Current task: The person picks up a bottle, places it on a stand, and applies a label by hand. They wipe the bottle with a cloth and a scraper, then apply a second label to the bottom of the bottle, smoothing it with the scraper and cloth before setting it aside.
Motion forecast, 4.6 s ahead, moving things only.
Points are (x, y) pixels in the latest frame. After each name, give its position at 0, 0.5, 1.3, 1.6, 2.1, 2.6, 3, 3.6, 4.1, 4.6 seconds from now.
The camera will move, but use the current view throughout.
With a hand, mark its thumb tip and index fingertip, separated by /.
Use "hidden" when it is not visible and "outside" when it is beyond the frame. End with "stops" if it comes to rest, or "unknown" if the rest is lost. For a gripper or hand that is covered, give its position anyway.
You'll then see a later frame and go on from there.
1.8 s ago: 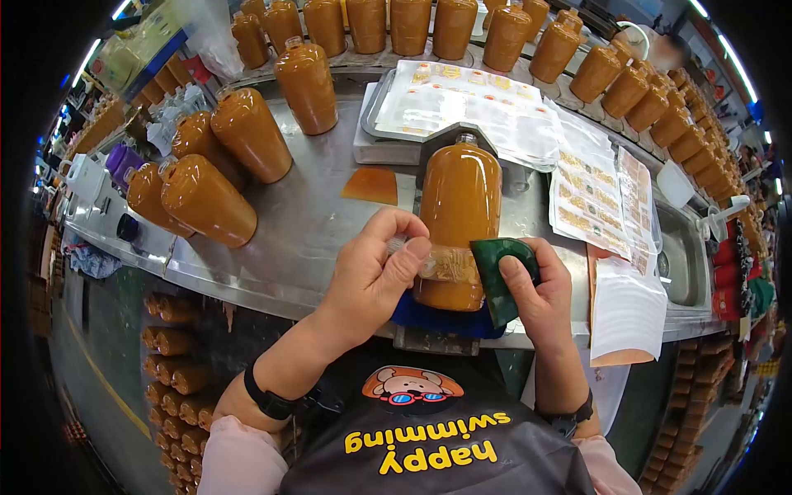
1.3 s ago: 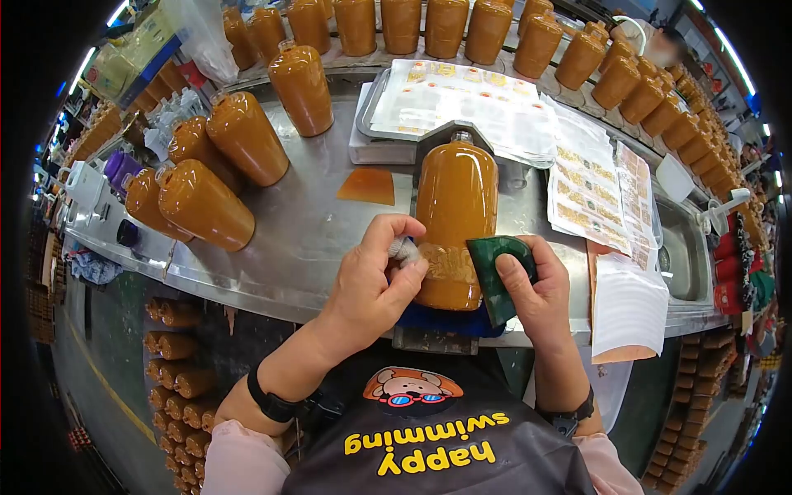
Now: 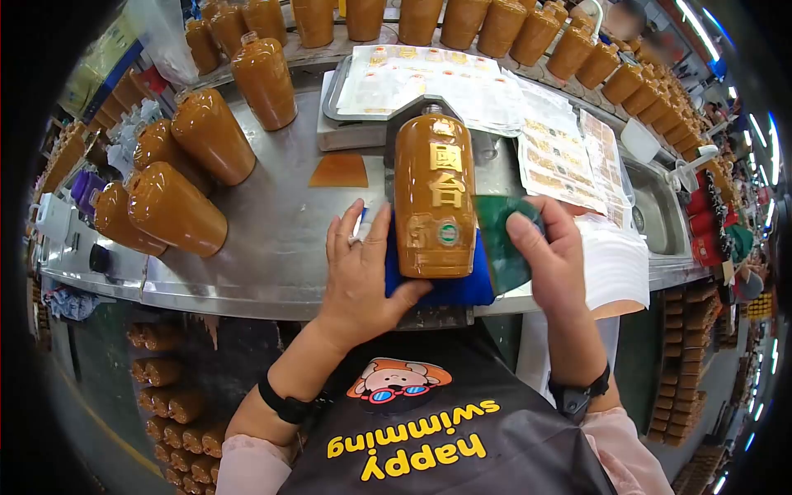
brown ceramic bottle with gold lettering: (434, 194) (437, 191) (438, 192) (440, 191) (464, 198) (466, 207) (462, 203) (457, 201) (447, 201) (448, 201)
green scraper: (504, 239) (474, 261) (479, 264) (477, 266) hidden hidden hidden hidden hidden hidden
white cover paper sheet: (614, 266) (614, 266) (614, 266) (614, 266) (614, 266) (605, 258) (612, 255) (660, 268) hidden hidden
left hand: (431, 283)/(385, 202) (416, 248)/(392, 196) (420, 240)/(397, 193) (420, 238)/(397, 191) (429, 281)/(432, 233) (424, 275)/(425, 229) (417, 272)/(422, 228) (410, 270)/(414, 225) (398, 266)/(400, 221) (399, 267)/(403, 222)
right hand: (507, 220)/(504, 217) (477, 249)/(478, 244) (491, 292)/(491, 268) (492, 290)/(494, 265) (605, 262)/(597, 242) (592, 309)/(601, 299) (640, 297)/(638, 296) (677, 293)/(672, 293) (642, 314)/(643, 296) (622, 306)/(622, 294)

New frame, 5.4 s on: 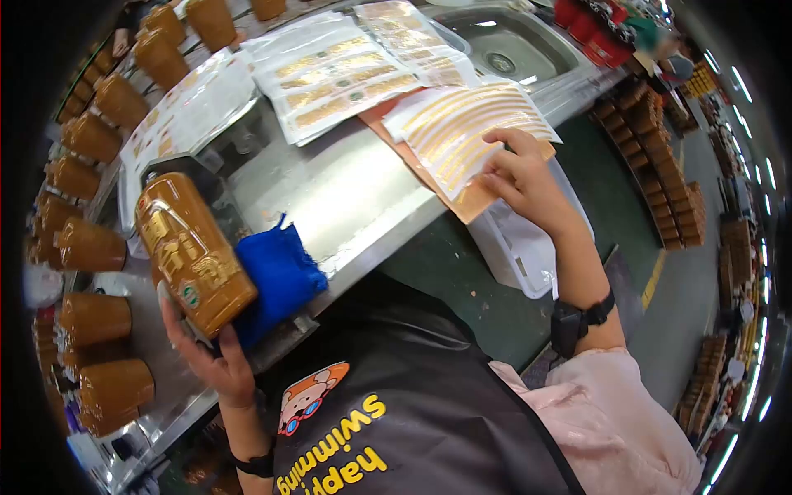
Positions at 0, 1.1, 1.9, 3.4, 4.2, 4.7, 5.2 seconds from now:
brown ceramic bottle with gold lettering: (193, 251) (169, 268) (152, 278) (173, 265) stops
green scraper: hidden hidden (210, 310) (253, 288) stops
wide gold patterned decal: (203, 285) (193, 296) (176, 303) (196, 292) stops
thin gold strip decal: (476, 167) (200, 344) (190, 354) (205, 333) (209, 329) stops
left hand: (224, 324)/(169, 298) (206, 342)/(206, 339) (202, 338)/(203, 327) (194, 334)/(182, 305) (202, 329)/(187, 303) stops
right hand: (490, 179)/(494, 173) (228, 325)/(231, 311) (215, 343)/(213, 334) (237, 305)/(245, 294) stops

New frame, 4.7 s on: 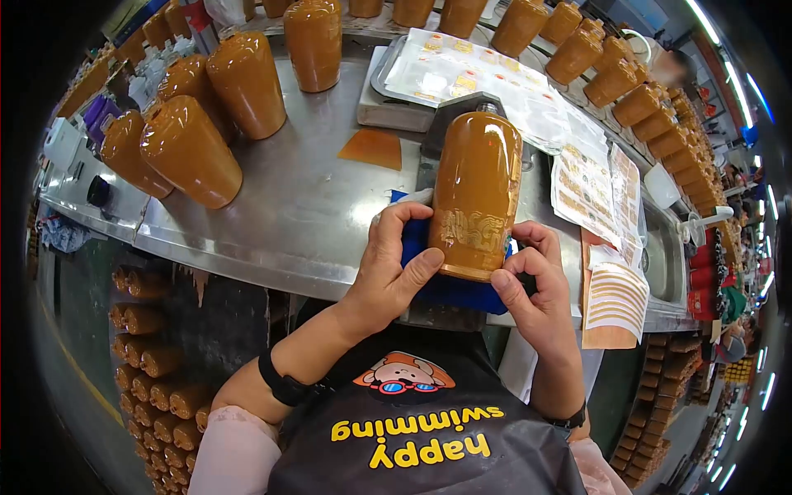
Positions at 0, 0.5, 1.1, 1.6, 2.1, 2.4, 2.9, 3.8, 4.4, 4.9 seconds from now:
green scraper: (526, 283) (525, 284) (527, 282) (525, 282) (523, 281) (523, 281) (523, 281) (560, 285) (564, 289) (572, 291)
thin gold strip decal: (467, 272) (470, 273) (470, 273) (475, 275) (474, 275) (466, 274) (471, 274) (506, 283) (515, 284) (507, 284)
left hand: (438, 254)/(424, 214) (443, 260)/(424, 212) (447, 258)/(424, 207) (448, 261)/(423, 209) (461, 268)/(423, 205) (446, 258)/(423, 207) (425, 291)/(438, 286) (447, 298)/(472, 311) (469, 302)/(492, 305) (445, 297)/(464, 306)
right hand: (491, 277)/(505, 278) (491, 277)/(505, 279) (493, 277)/(505, 277) (504, 278)/(509, 278) (485, 279)/(510, 280) (483, 278)/(510, 279) (482, 277)/(508, 278) (532, 305)/(543, 298) (536, 304)/(547, 300) (546, 306)/(554, 299)

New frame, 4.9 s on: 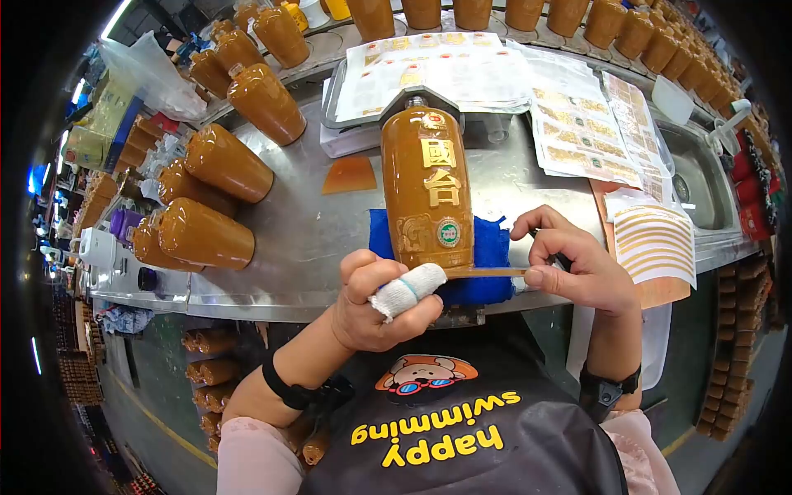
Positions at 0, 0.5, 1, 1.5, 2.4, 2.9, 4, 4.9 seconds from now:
green scraper: (559, 260) (556, 259) (554, 257) (551, 255) (543, 253) (537, 254) (517, 251) (515, 254)
wide gold patterned decal: (433, 233) (434, 232) (430, 233) (430, 232) (428, 231) (423, 230) hidden (450, 229)
thin gold strip decal: (476, 272) (487, 268) (482, 269) (476, 270) (476, 268) (473, 269) (467, 267) (443, 272)
left hand: (420, 299)/(431, 306) (437, 292)/(453, 298) (431, 298)/(446, 302) (422, 305)/(435, 301) (423, 301)/(438, 304) (433, 293)/(447, 298) (437, 293)/(451, 285) (434, 280)/(390, 219)
right hand: (528, 286)/(541, 274) (526, 279)/(537, 270) (526, 273)/(537, 275) (521, 274)/(528, 267) (514, 269)/(526, 268) (506, 273)/(513, 266) (485, 269)/(500, 262) (482, 270)/(498, 262)

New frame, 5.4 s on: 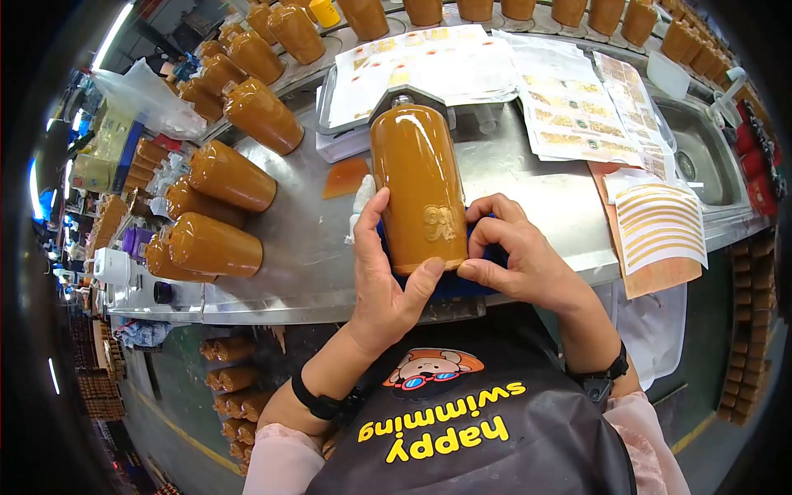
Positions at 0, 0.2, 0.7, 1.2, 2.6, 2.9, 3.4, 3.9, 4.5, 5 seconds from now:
green scraper: (495, 254) (495, 254) (517, 242) (493, 287) (491, 282) (490, 285) (489, 286) (491, 286) stops
thin gold strip decal: (448, 265) (449, 265) (450, 264) (414, 270) (443, 265) (409, 269) (410, 267) (432, 265) (440, 265) (440, 267)
left hand: (439, 261)/(383, 194) (437, 259)/(382, 194) (443, 259)/(384, 190) (442, 258)/(384, 190) (432, 259)/(384, 190) (436, 259)/(387, 186) (440, 260)/(388, 182) (412, 262)/(371, 190) (428, 262)/(385, 197) (433, 270)/(407, 233)
right hand: (462, 274)/(481, 255) (461, 275)/(482, 257) (485, 249)/(486, 230) (488, 271)/(473, 253) (486, 266)/(471, 247) (484, 270)/(469, 250) (483, 271)/(469, 252) (486, 270)/(471, 251) (486, 268)/(471, 251) (492, 268)/(478, 254)

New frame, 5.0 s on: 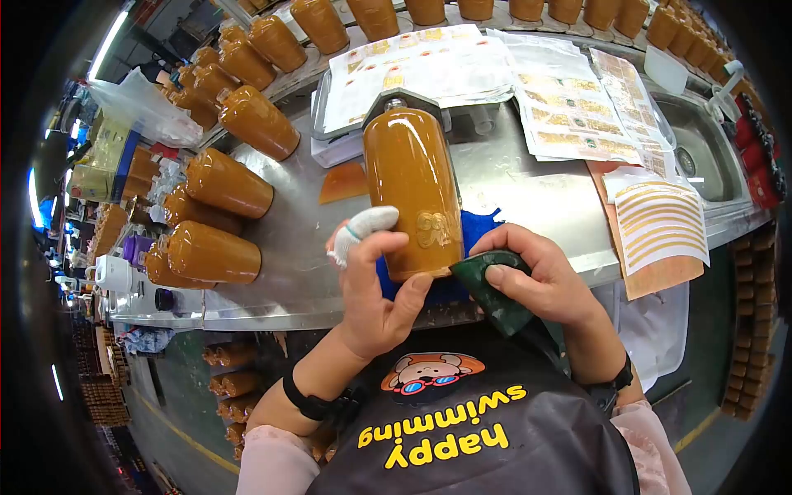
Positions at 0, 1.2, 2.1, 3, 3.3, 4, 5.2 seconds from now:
green scraper: (493, 288) (495, 285) (502, 266) (481, 262) (515, 233) hidden hidden
wide gold patterned decal: (434, 229) (433, 230) (435, 227) (419, 234) (411, 236) stops
purple water bottle: (137, 249) (137, 249) (137, 249) (137, 249) (137, 249) (138, 256) (123, 352)
left hand: (428, 276)/(401, 240) (420, 298)/(433, 306) (404, 286)/(425, 281) (427, 281)/(371, 216) (320, 275)/(296, 234) (143, 246)/(126, 255) (105, 357)/(102, 337)
right hand: (488, 273)/(474, 259) (492, 267)/(478, 253) (493, 252)/(495, 237) (471, 248)/(482, 240) (509, 216)/(510, 197) (536, 215)/(540, 182) (380, 264)/(379, 124)

